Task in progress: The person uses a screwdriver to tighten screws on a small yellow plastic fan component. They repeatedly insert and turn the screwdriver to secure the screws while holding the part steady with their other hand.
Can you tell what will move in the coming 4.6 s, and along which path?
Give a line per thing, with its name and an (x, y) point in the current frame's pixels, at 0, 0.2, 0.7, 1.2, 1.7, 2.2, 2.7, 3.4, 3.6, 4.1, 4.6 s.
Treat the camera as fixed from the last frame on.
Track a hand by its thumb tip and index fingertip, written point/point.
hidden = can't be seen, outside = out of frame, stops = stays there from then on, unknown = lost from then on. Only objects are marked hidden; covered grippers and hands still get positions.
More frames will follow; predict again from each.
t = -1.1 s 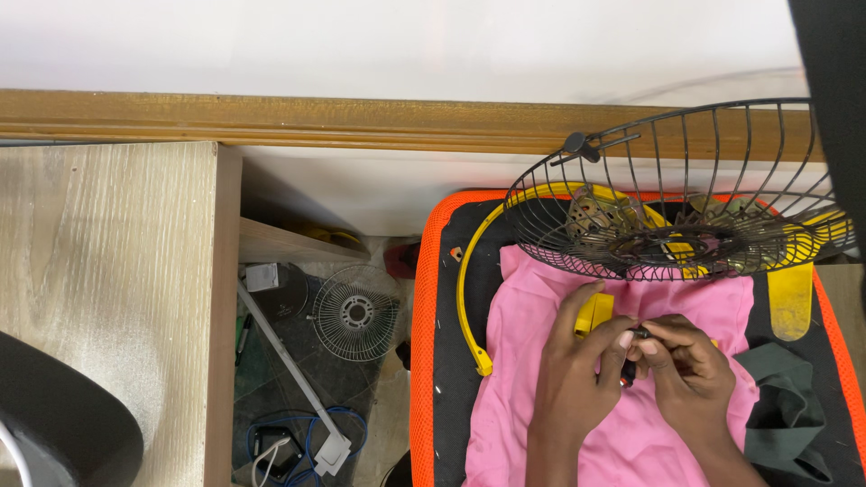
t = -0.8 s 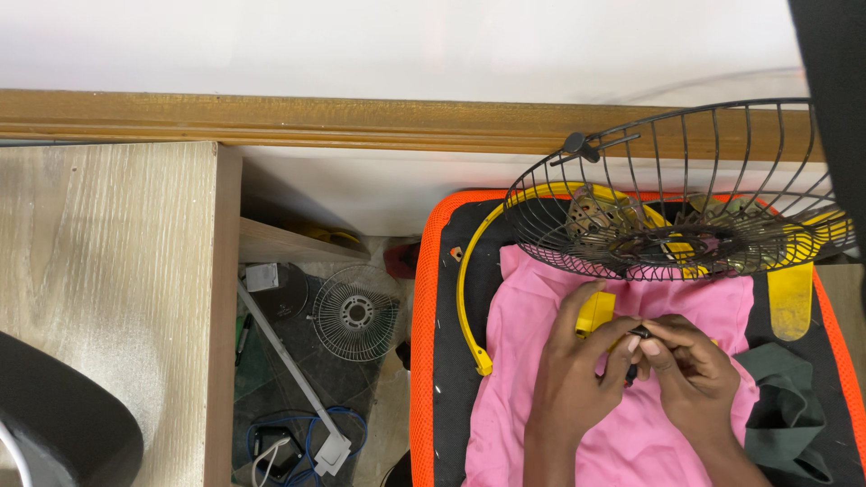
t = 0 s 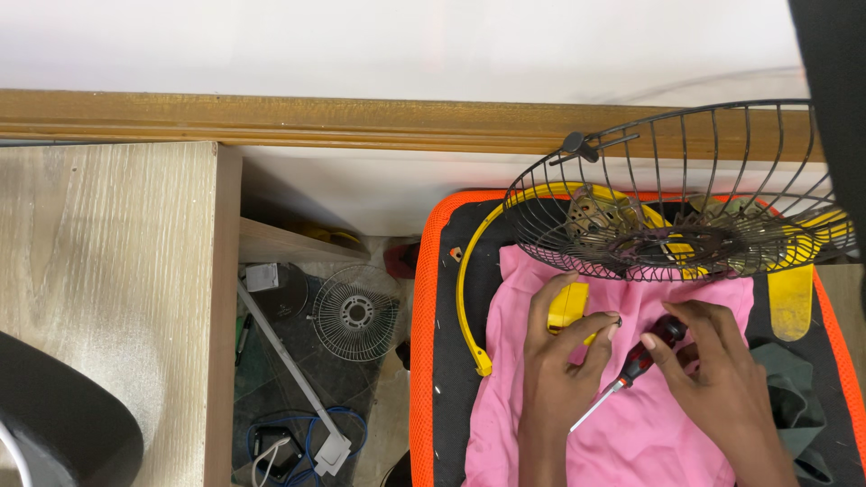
black and red screwdriver: (632, 369) (630, 377) (680, 314) (675, 300) (678, 299) (675, 296) (677, 295) (684, 304) (691, 307) (687, 304) (674, 305)
small yellow plastic fan part: (568, 307) (564, 307) (527, 300) (534, 300) (535, 300) (537, 300) (535, 300) (541, 301) (550, 303) (560, 311) (537, 306)
small black screw: (618, 322) (614, 319) (576, 301) (583, 308) (582, 306) (584, 307) (583, 306) (584, 310) (589, 311) (599, 312) (582, 314)
left hand: (612, 335)/(611, 319) (607, 331)/(606, 316) (571, 316)/(572, 299) (574, 321)/(580, 306) (574, 321)/(578, 304) (577, 321)/(578, 304) (575, 320)/(578, 305) (578, 326)/(580, 307) (579, 332)/(585, 308) (596, 339)/(590, 308) (568, 326)/(563, 303)
right hand: (648, 343)/(669, 307) (642, 350)/(661, 310) (733, 308)/(760, 276) (726, 305)/(740, 294) (730, 299)/(748, 290) (725, 298)/(743, 291) (731, 304)/(752, 292) (713, 323)/(763, 302) (710, 318)/(773, 302) (712, 314)/(754, 297) (700, 321)/(749, 296)

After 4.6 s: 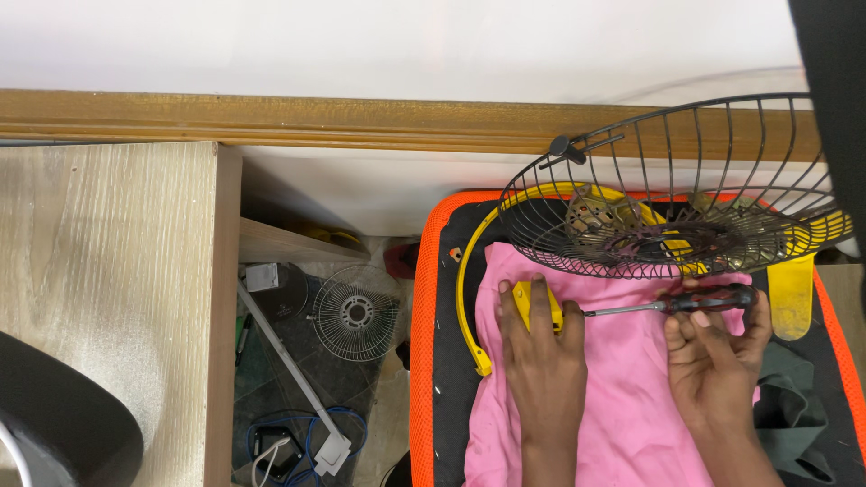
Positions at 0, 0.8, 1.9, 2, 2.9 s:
small black screw: (582, 314) (559, 305) (575, 311) (578, 312) (572, 302)
left hand: (568, 325)/(562, 303) (559, 317)/(559, 293) (561, 312)/(556, 294) (561, 315)/(557, 295) (556, 307)/(544, 279)
right hand: (700, 321)/(749, 296) (701, 315)/(749, 296) (700, 309)/(770, 290) (701, 313)/(766, 295) (702, 317)/(764, 300)

